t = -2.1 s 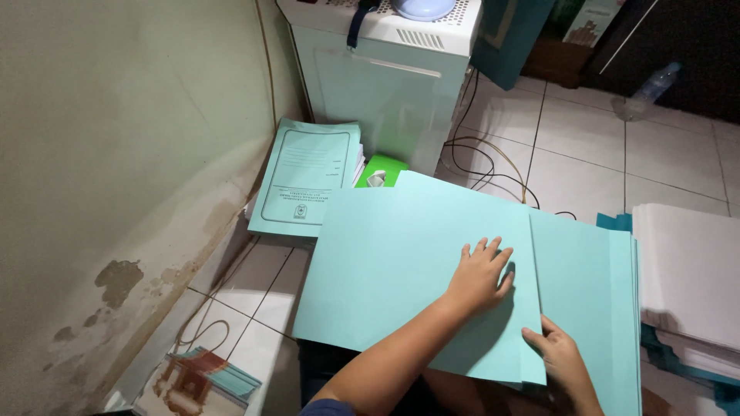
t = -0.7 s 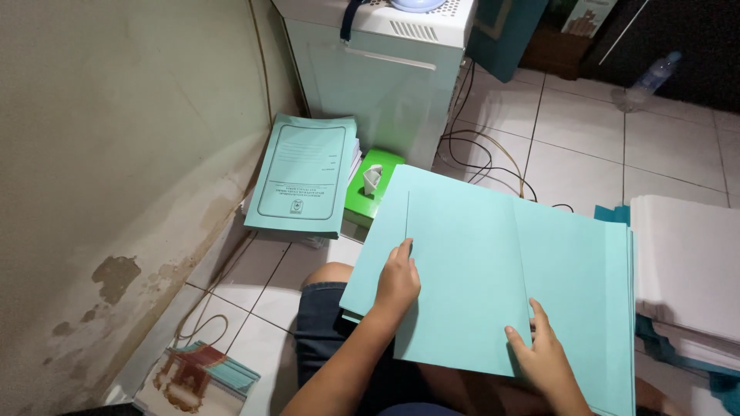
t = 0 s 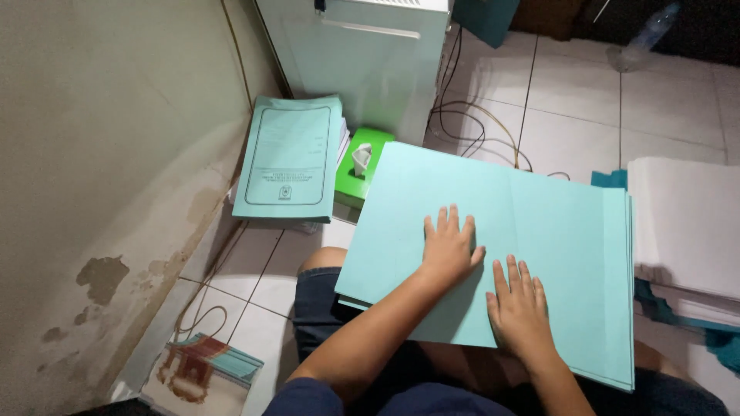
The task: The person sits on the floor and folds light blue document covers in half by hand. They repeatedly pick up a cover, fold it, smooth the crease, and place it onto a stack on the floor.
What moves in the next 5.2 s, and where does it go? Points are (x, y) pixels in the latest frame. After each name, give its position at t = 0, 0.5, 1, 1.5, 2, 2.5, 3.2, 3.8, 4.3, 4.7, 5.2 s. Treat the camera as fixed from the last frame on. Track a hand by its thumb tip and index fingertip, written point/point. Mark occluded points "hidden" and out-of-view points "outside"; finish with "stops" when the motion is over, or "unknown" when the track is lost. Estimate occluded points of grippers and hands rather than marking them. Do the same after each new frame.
light blue document cover: (453, 252) (474, 255) (471, 255) (459, 251) (469, 252) (460, 252) (472, 252) (470, 257) (471, 257) (472, 257) (503, 239)
left hand: (479, 246)/(466, 216) (489, 223)/(482, 192) (488, 219)/(480, 189) (437, 279)/(421, 246) (442, 192)/(418, 164) (447, 193)/(426, 170) (455, 253)/(442, 218) (457, 349)/(462, 283) (458, 347)/(462, 283) (459, 317)/(466, 289) (442, 303)/(439, 286)
right hand: (492, 296)/(500, 264) (491, 234)/(504, 208) (496, 255)/(508, 227) (499, 277)/(514, 245) (499, 268)/(515, 234) (469, 191)/(489, 172) (510, 270)/(528, 240) (482, 197)/(500, 171) (493, 231)/(509, 202) (576, 275)/(534, 258) (535, 294)/(544, 276)

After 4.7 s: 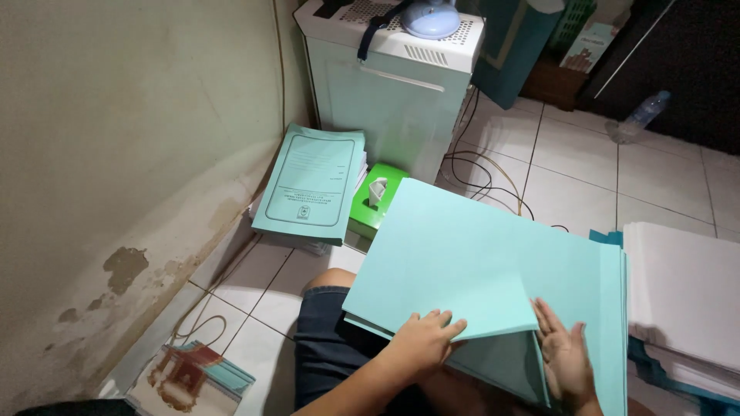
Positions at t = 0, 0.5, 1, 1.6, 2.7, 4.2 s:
light blue document cover: (474, 289) (505, 274) (437, 231) (318, 174) (313, 180) (313, 180)
light blue document cover: (549, 277) (549, 277) (549, 277) (549, 277) (549, 277) (498, 291)
left hand: (457, 348)/(465, 322) (442, 329)/(440, 314) (351, 256)/(346, 265) (277, 210)/(268, 196) (447, 288)/(449, 278) (409, 277)/(368, 245)
right hand: (569, 316)/(531, 299) (530, 333)/(539, 317) (460, 279)/(463, 278) (351, 199)/(358, 201) (517, 311)/(523, 297) (585, 356)/(629, 362)

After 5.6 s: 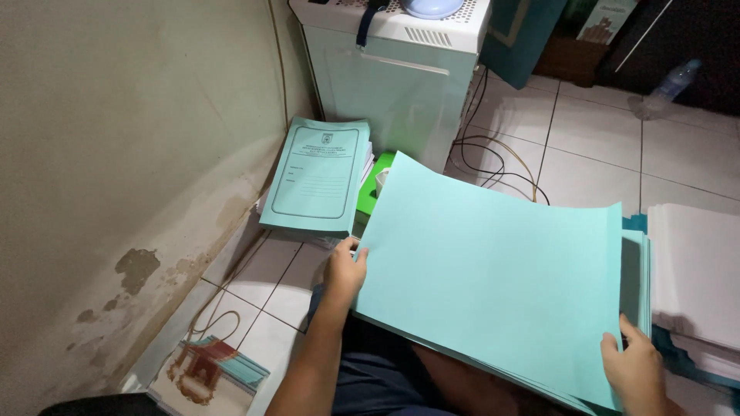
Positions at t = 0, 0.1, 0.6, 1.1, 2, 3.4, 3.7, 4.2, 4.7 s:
light blue document cover: (488, 275) (467, 274) (406, 280) (410, 283) (408, 286) (409, 282) (415, 277) (534, 283) (492, 270)
left hand: (363, 250)/(359, 252) (347, 253)/(336, 248) (514, 282)/(516, 244) (508, 275)/(505, 240) (503, 267)/(500, 236) (504, 262)/(494, 229) (503, 257)/(499, 239) (500, 286)/(506, 284) (451, 268)/(451, 274)
right hand: (608, 335)/(620, 317) (588, 328)/(598, 306) (523, 333)/(512, 318) (509, 293)/(512, 264) (509, 258)/(510, 233) (529, 352)/(529, 341) (522, 333)/(523, 333) (655, 345)/(661, 319) (503, 337)/(505, 310)

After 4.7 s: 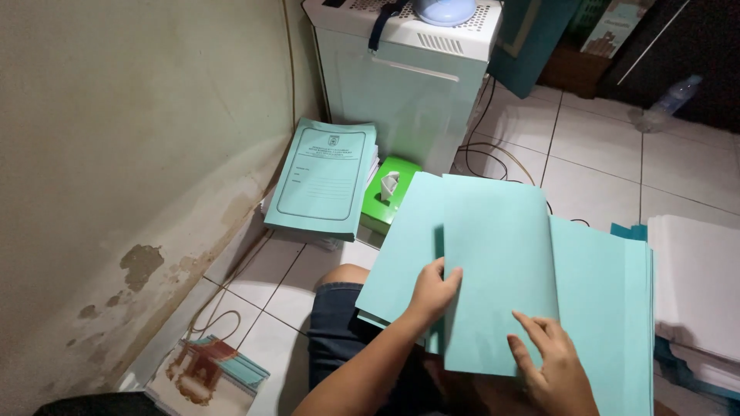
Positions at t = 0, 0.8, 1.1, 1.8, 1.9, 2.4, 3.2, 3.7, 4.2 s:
light blue document cover: (497, 274) (484, 277) stops
left hand: (461, 270)/(461, 276) (423, 276)/(431, 253) (424, 278)/(433, 256) (424, 279)/(431, 260) (424, 279)/(431, 261) (424, 279)/(431, 260) (423, 279)/(431, 259) (423, 277)/(434, 265) (458, 226)/(440, 200)
right hand: (512, 340)/(514, 313) (517, 325)/(541, 295) (517, 323)/(541, 293) (509, 283)/(529, 262) (509, 284)/(528, 263) (497, 272)/(516, 248) (491, 244)/(503, 218) (516, 316)/(535, 285) (513, 332)/(538, 296)

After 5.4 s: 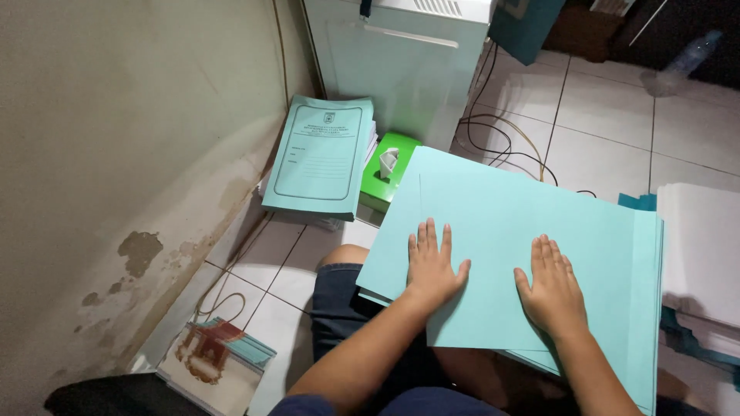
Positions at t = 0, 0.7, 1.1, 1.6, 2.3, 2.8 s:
light blue document cover: (486, 259) (492, 260) (490, 262) (484, 267) (525, 202) (368, 125)
left hand: (468, 260)/(446, 227) (472, 203)/(443, 177) (480, 256)/(462, 222) (478, 354)/(482, 300) (465, 324)/(465, 310) (299, 191)/(284, 176)
right hand: (516, 272)/(536, 245) (499, 197)/(518, 179) (531, 283)/(547, 256) (528, 299)/(545, 264) (536, 283)/(542, 263) (401, 173)/(402, 163)

